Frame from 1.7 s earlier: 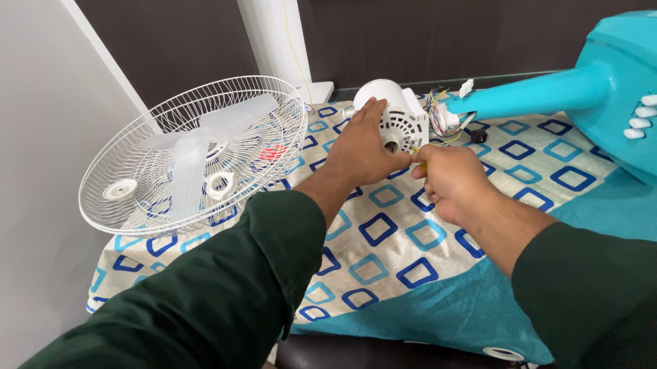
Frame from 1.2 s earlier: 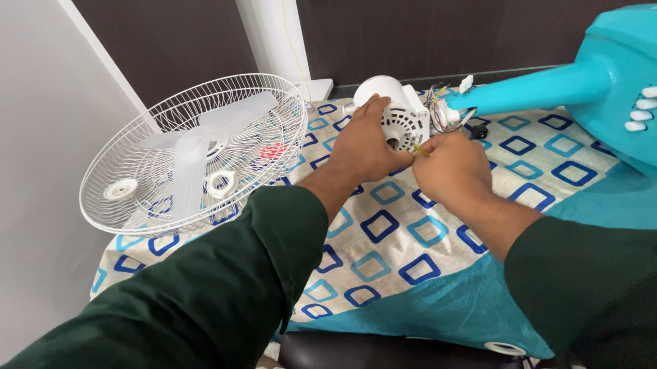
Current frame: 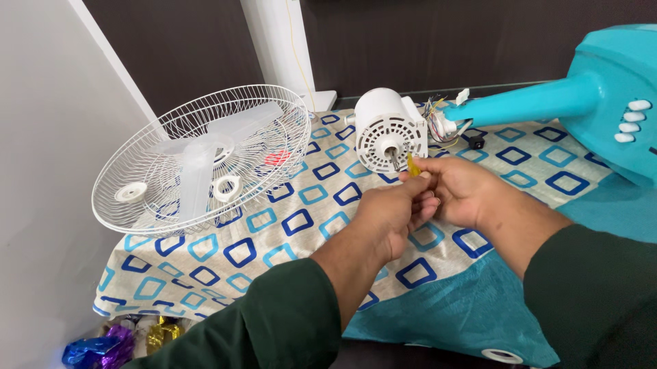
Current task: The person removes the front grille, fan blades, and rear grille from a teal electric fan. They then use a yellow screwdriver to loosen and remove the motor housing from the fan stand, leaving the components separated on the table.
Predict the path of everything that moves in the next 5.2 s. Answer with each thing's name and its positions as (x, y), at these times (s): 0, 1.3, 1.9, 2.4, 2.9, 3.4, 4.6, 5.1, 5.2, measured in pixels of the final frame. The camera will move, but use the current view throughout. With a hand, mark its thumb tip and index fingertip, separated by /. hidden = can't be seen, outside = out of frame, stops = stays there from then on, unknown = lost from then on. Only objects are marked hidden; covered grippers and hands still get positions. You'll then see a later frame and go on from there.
yellow screwdriver: (413, 167) (413, 168) (407, 159) (420, 164) (413, 172) (423, 176) (416, 174) (410, 170) (408, 170)
left hand: (424, 175)/(428, 189) (408, 172)/(423, 172) (405, 155)/(423, 162) (418, 164)/(430, 172) (412, 161)/(423, 176) (419, 169)/(432, 187) (410, 165)/(427, 186) (422, 167)/(430, 180) (408, 174)/(423, 180)
right hand: (415, 158)/(402, 176) (416, 157)/(402, 166) (417, 154)/(417, 165) (414, 150)/(422, 157) (397, 156)/(397, 166) (408, 160)/(400, 174) (415, 158)/(410, 174) stops

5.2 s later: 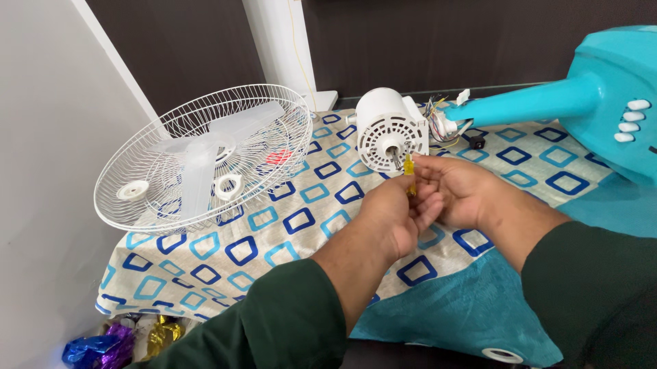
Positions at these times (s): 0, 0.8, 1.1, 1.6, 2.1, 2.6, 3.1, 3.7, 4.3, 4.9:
yellow screwdriver: (410, 170) (413, 179) (412, 174) (411, 173) (340, 143) (335, 167) stops
left hand: (410, 175)/(425, 180) (414, 172)/(429, 191) (408, 176)/(426, 181) (413, 185)/(430, 192) (342, 156)/(333, 156) (334, 173)/(324, 179) (338, 174)/(327, 177) stops
right hand: (412, 159)/(408, 175) (411, 163)/(407, 179) (414, 162)/(406, 175) (415, 159)/(407, 177) (422, 146)/(418, 153) (407, 139)/(404, 144) (414, 141)/(408, 147) (411, 139)/(408, 147) (413, 138)/(405, 143) (409, 138)/(405, 141)

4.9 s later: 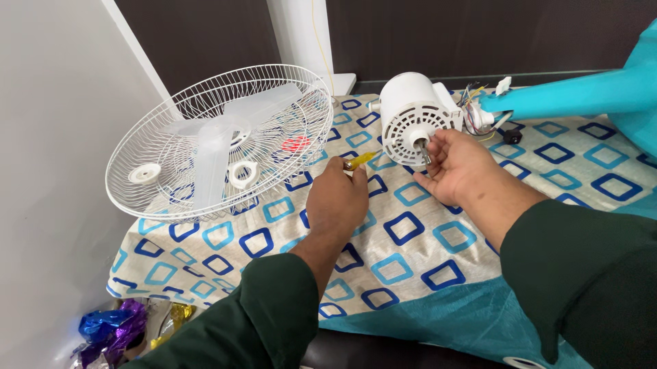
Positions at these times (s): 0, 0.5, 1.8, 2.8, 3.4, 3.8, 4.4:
small metal screw: (433, 135) (432, 136) (431, 135) (433, 174) (418, 195) (412, 199) hidden
left hand: (362, 167)/(348, 170) (361, 168)/(348, 171) (361, 169)/(347, 171) (377, 177)/(368, 171) (413, 201)/(414, 197) (407, 205)/(412, 193) (343, 196)/(337, 182)
right hand: (438, 133)/(433, 136) (437, 134)/(430, 137) (435, 133)/(430, 140) (438, 177)/(433, 173) (419, 203)/(419, 200) (418, 212)/(418, 205) (417, 208)/(419, 204)

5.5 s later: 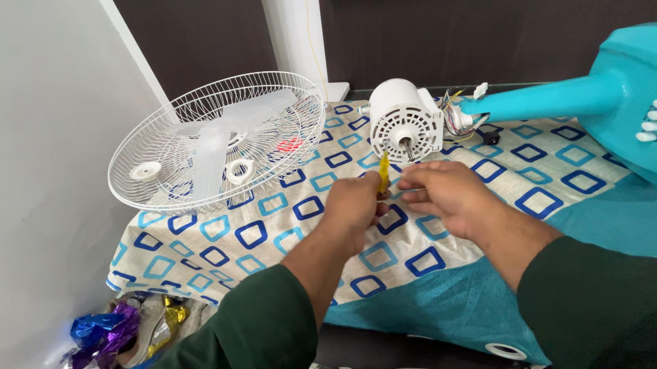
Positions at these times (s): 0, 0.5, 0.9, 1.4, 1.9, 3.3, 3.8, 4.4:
yellow screwdriver: (384, 171) (388, 176) (389, 178) (390, 172) (390, 167) hidden (398, 170) (400, 168)
left hand: (376, 175)/(389, 188) (380, 179)/(394, 194) (382, 182)/(397, 195) (400, 182)/(396, 194) (405, 176)/(392, 197) (399, 166)/(401, 185) (392, 173)/(406, 173) (392, 169)/(409, 178)
right hand: (408, 175)/(401, 177) (396, 158)/(382, 164) (396, 160)/(381, 167) (393, 157)/(382, 166) (410, 145)/(410, 168) (391, 155)/(387, 170) (400, 154)/(392, 171) (401, 152)/(391, 169)

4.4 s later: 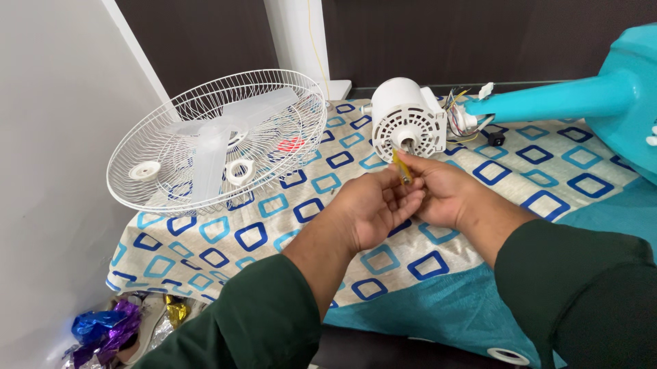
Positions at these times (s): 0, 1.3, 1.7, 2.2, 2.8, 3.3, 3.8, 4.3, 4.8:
yellow screwdriver: (401, 168) (392, 169) (389, 168) (385, 168) (386, 158) (390, 172) (448, 175) (462, 162) (461, 162)
left hand: (393, 169)/(410, 179) (386, 162)/(401, 166) (386, 157)/(401, 165) (375, 164)/(388, 163) (377, 154)/(390, 154) (386, 165)/(402, 170) (384, 168)/(390, 181) (393, 139)/(396, 144) (387, 138)/(394, 141)
right hand: (402, 151)/(392, 169) (399, 154)/(390, 164) (389, 149)/(386, 159) (394, 153)/(384, 159) (389, 151)/(378, 154) (383, 147)/(380, 164) (444, 152)/(431, 162) (453, 173)/(463, 174) (449, 176)/(461, 176)

